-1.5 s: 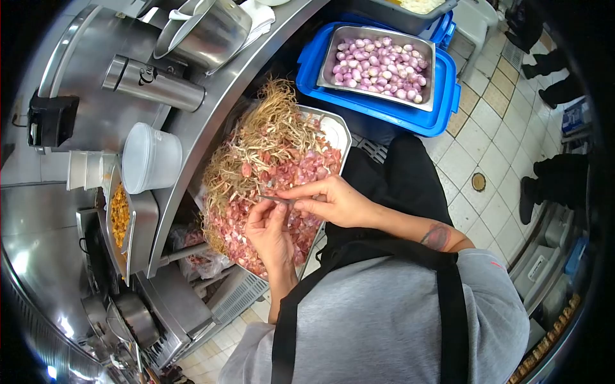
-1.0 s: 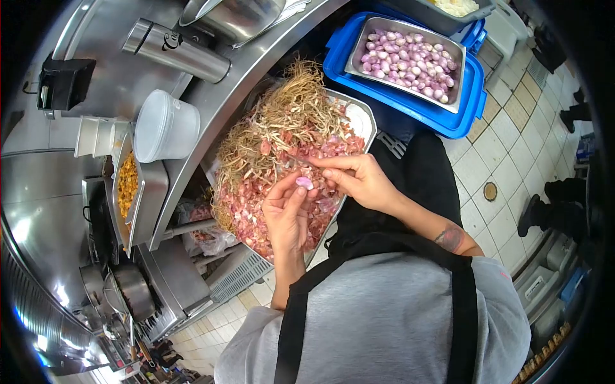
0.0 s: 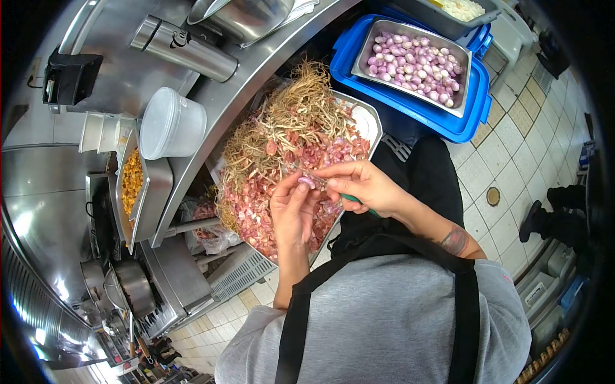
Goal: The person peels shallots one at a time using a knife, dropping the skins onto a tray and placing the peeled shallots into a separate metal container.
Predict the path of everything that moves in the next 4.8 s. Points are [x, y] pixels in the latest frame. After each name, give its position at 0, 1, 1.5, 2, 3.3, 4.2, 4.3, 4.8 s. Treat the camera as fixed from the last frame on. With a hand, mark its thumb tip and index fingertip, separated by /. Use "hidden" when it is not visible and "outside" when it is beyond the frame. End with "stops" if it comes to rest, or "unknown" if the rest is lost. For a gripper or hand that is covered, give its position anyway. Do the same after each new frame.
green-handled paring knife: [327, 189] [321, 178] [323, 178] [314, 188] [321, 180] [325, 172] [334, 158] [332, 157]
left hand: [302, 187]/[298, 174] [304, 188]/[292, 170] [298, 187]/[288, 170] [301, 192]/[292, 177] [302, 189]/[296, 175] [305, 185]/[297, 168] [304, 183]/[295, 168] [410, 74]/[409, 59]
right hand: [332, 185]/[314, 173] [332, 186]/[314, 174] [332, 187]/[316, 167] [326, 193]/[311, 179] [329, 187]/[311, 174] [335, 182]/[321, 164] [342, 164]/[332, 145] [355, 181]/[333, 166]

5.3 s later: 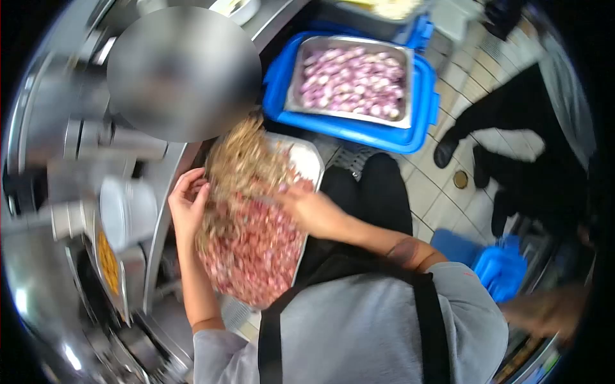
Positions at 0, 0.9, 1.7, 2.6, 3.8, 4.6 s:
green-handled paring knife: [275, 202] [302, 199] [245, 228] [245, 228] [245, 231] [238, 238]
large metal tray of shallots and skins: [258, 217] [244, 227] [235, 216] [241, 218] [246, 224] [250, 216]
metal container of peeled shallots: [352, 80] [352, 80] [352, 80] [348, 80] [330, 99] [330, 99]
left hand: [208, 186]/[206, 171] [280, 280]/[263, 261] [268, 274]/[267, 271] [296, 261]/[292, 251] [284, 278]/[278, 277] [222, 255]/[213, 252]
right hand: [294, 214]/[277, 194] [308, 218]/[305, 203] [270, 234]/[269, 226] [398, 123]/[404, 122] [254, 237]/[244, 225] [239, 254]/[233, 249]

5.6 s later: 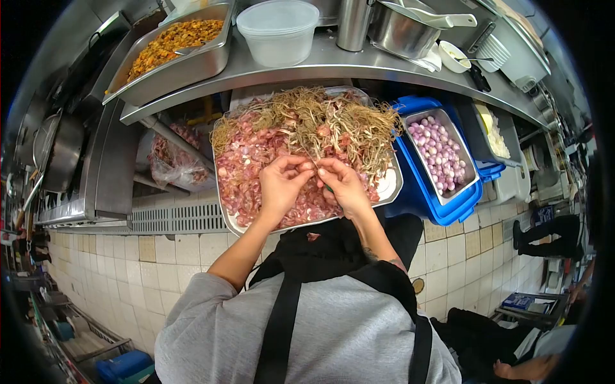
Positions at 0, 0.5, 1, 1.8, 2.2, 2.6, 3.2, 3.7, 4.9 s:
green-handled paring knife: [322, 179] [337, 169] [333, 180] [327, 181] [333, 190] [344, 175] [330, 187] [355, 171] [337, 184]
reddish shallot: [307, 167] [314, 166] [313, 166] [317, 178] [319, 177] [321, 180] [311, 179] [320, 175] [318, 176]
left hand: [310, 171]/[305, 160] [309, 171]/[313, 151] [314, 173]/[311, 154] [319, 183]/[320, 167] [317, 183]/[321, 167] [326, 194]/[326, 165] [315, 186]/[315, 166] [323, 182]/[323, 159] [320, 182]/[319, 159]
right hand: [321, 171]/[317, 167] [338, 163]/[332, 157] [333, 186]/[332, 162] [333, 187]/[333, 178] [339, 182]/[332, 178] [344, 175]/[340, 168] [338, 195]/[335, 176] [354, 175]/[347, 161] [344, 189]/[342, 169]

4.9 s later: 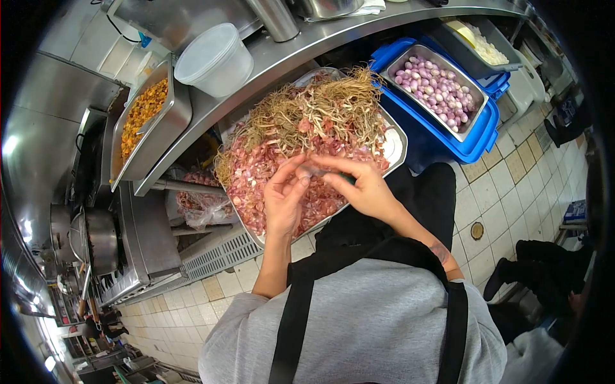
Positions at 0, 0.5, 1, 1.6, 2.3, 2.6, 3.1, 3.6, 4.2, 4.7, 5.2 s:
green-handled paring knife: [325, 173] [325, 171] [316, 178] [324, 171] [338, 177] [326, 180] [323, 181] [334, 165] [322, 185] [331, 175] [319, 183]
left hand: [307, 179]/[298, 157] [311, 185]/[304, 161] [302, 181]/[296, 161] [307, 181]/[299, 161] [309, 183]/[306, 161] [305, 180]/[298, 159] [312, 184]/[304, 164] [305, 179]/[296, 157] [310, 189]/[303, 170] [305, 183]/[296, 162] [310, 191]/[303, 171]
right hand: [330, 176]/[320, 158] [327, 177]/[316, 168] [322, 183]/[311, 168] [327, 177]/[319, 157] [340, 168]/[325, 160] [331, 186]/[321, 169] [330, 187]/[320, 171] [334, 171]/[327, 154] [330, 192]/[318, 175] [330, 183]/[320, 161] [327, 188]/[316, 172]

